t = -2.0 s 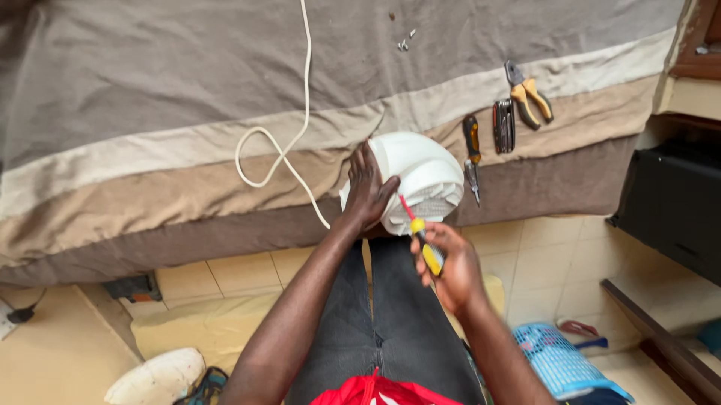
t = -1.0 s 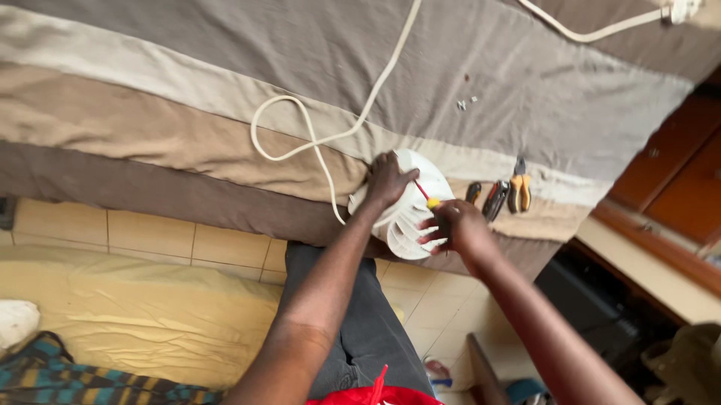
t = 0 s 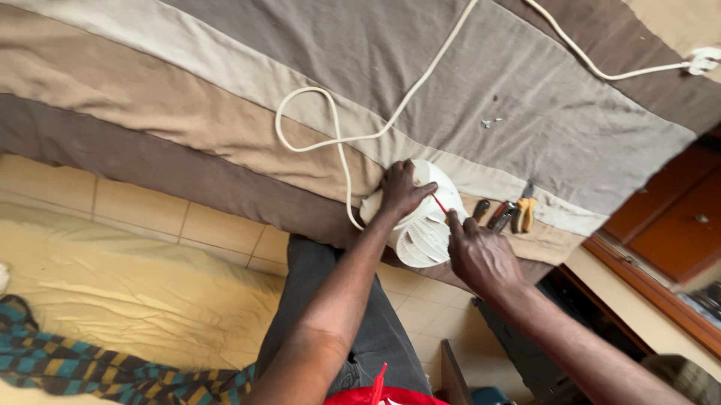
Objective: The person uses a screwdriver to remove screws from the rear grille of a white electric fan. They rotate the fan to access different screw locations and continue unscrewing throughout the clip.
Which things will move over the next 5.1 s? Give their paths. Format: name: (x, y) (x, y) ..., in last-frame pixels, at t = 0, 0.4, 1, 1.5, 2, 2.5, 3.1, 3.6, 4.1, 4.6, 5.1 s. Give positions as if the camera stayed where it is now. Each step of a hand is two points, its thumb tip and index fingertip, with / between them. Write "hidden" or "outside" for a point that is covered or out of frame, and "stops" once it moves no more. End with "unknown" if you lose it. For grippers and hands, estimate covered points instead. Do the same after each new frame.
yellow and black screwdriver with red shaft: (449, 216) (453, 213) (453, 215) (448, 211) (449, 214) (448, 213) (454, 219) (450, 218) (449, 224) (436, 231) (443, 224)
left hand: (440, 184)/(409, 155) (442, 182)/(415, 154) (439, 181)/(411, 153) (434, 179)/(408, 156) (437, 181)/(408, 155) (438, 182)/(413, 160) (436, 182)/(409, 158) (433, 183)/(408, 164) (435, 185)/(405, 160) (414, 190)/(386, 168) (428, 186)/(404, 165)
right hand: (452, 231)/(454, 210) (454, 230)/(459, 223) (468, 218)/(461, 224) (444, 228)/(453, 199) (450, 239)/(450, 206) (455, 220)/(455, 212) (454, 229)/(464, 212) (450, 243)/(451, 212) (451, 233)/(462, 215) (446, 252)/(433, 217) (444, 244)/(459, 222)

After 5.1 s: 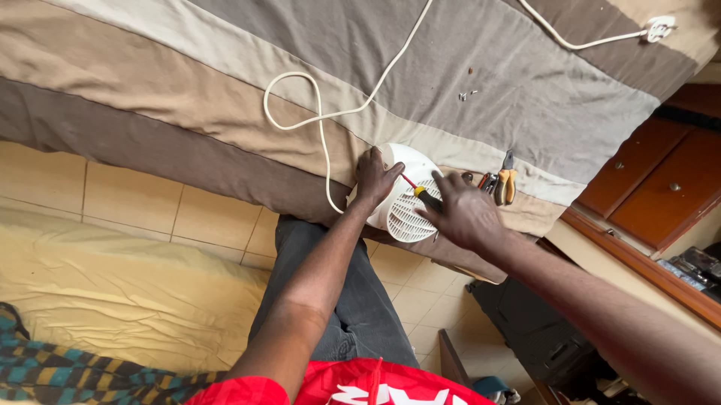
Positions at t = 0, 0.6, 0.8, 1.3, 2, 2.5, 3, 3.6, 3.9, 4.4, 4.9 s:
white electric fan: (403, 192) (404, 194) (399, 196) (401, 189) (393, 189) (397, 189) (397, 189) (400, 191) (395, 187) (390, 184) (385, 185)
yellow and black screwdriver with red shaft: (419, 191) (417, 189) (414, 192) (412, 190) (408, 178) (414, 184) (412, 180) (410, 183) (408, 179) (389, 168) (450, 240)
left hand: (403, 165)/(378, 146) (399, 161)/(379, 147) (400, 164)/(377, 149) (395, 160)/(372, 143) (393, 161)/(372, 150) (396, 161)/(372, 144) (395, 159)/(370, 145) (394, 159)/(371, 145) (390, 154)/(368, 142) (377, 146)/(358, 133) (376, 145)/(364, 130)
right hand: (421, 209)/(434, 190) (410, 198)/(418, 191) (412, 203)/(433, 170) (412, 205)/(413, 184) (413, 190)/(414, 178) (407, 187)/(421, 167) (416, 189)/(413, 182) (421, 177)/(414, 173) (411, 187)/(421, 184) (379, 169)/(380, 161) (448, 248)/(445, 236)

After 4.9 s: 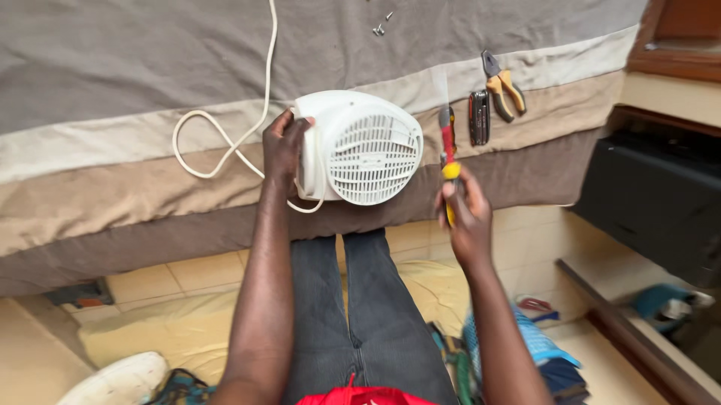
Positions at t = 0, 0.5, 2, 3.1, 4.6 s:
white electric fan: (358, 147) (342, 141) (319, 129) (326, 123) (326, 123)
yellow and black screwdriver with red shaft: (451, 169) (408, 130) hidden (407, 125) (384, 177)
small silver screw: hidden hidden hidden (333, 117) (309, 105)
left hand: (312, 120)/(302, 108) (280, 114)/(268, 107) (270, 109)/(251, 99) (323, 122)/(336, 122) (296, 105)/(308, 107)
right hand: (446, 183)/(448, 165) (416, 136)/(424, 132) (369, 75)/(369, 63) (407, 136)/(411, 138) (393, 189)/(396, 174)

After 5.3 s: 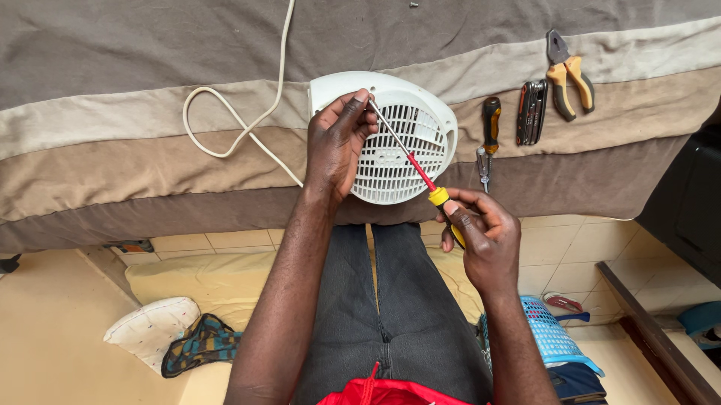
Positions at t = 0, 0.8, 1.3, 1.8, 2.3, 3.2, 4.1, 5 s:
white electric fan: (382, 137) (382, 137) (388, 143) (391, 158) (395, 167) (409, 178) (428, 179) (434, 186)
yellow and black screwdriver with red shaft: (437, 195) (439, 202) (450, 206) (444, 226) (444, 235) (441, 239) (430, 241) (434, 235)
small silver screw: (368, 98) (387, 100) (400, 114) (389, 133) (389, 146) hidden hidden hidden
left hand: (361, 96)/(370, 98) (361, 107)/(371, 117) (353, 118)/(341, 80) (361, 146)/(337, 104) (368, 166)/(343, 118) (404, 180)/(366, 124) (401, 165)/(368, 126) (403, 162)/(374, 128)
right hand: (452, 207)/(446, 193) (450, 219)/(443, 194) (459, 221)/(453, 200) (456, 240)/(447, 220) (455, 248)/(445, 228) (446, 256)/(453, 244) (454, 257)/(445, 243) (445, 250)/(448, 242)

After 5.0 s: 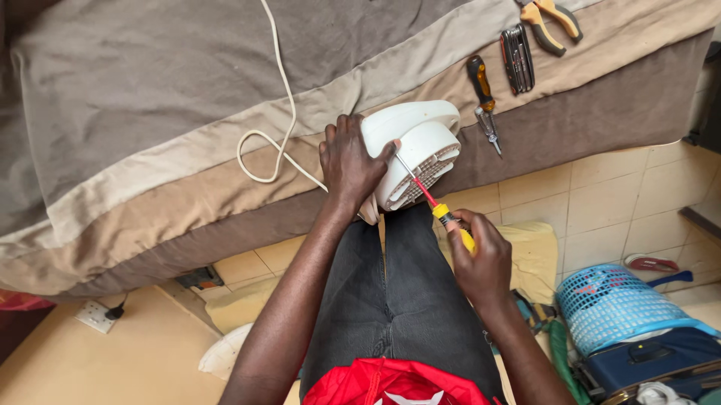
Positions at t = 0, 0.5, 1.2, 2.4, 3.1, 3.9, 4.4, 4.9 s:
left hand: (394, 145)/(361, 120) (394, 147)/(360, 121) (393, 149)/(360, 122) (387, 143)/(353, 121) (389, 148)/(354, 124) (385, 148)/(354, 118) (379, 146)/(348, 116) (378, 144)/(347, 116)
right hand: (452, 221)/(457, 214) (443, 233)/(446, 224) (460, 221)/(446, 221) (457, 235)/(467, 215) (467, 235)/(466, 219) (481, 219)/(458, 213) (465, 225)/(461, 207) (449, 224)/(455, 209)

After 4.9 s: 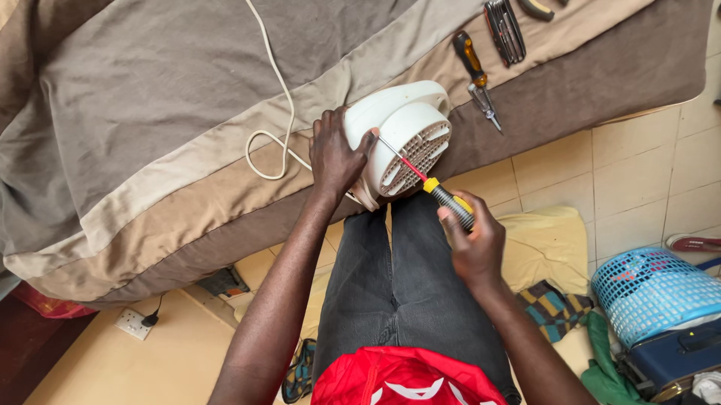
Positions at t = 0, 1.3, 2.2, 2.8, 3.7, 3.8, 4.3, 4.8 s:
yellow and black screwdriver with red shaft: (430, 185) (427, 182) (434, 187) (436, 183) (427, 187) (424, 190) (432, 175) (424, 163)
right hand: (448, 208)/(455, 193) (452, 198)/(435, 200) (448, 227)/(466, 187) (451, 217)/(460, 185) (461, 197)/(451, 188) (451, 206)/(458, 184) (458, 187)/(457, 178) (460, 175)/(443, 190)

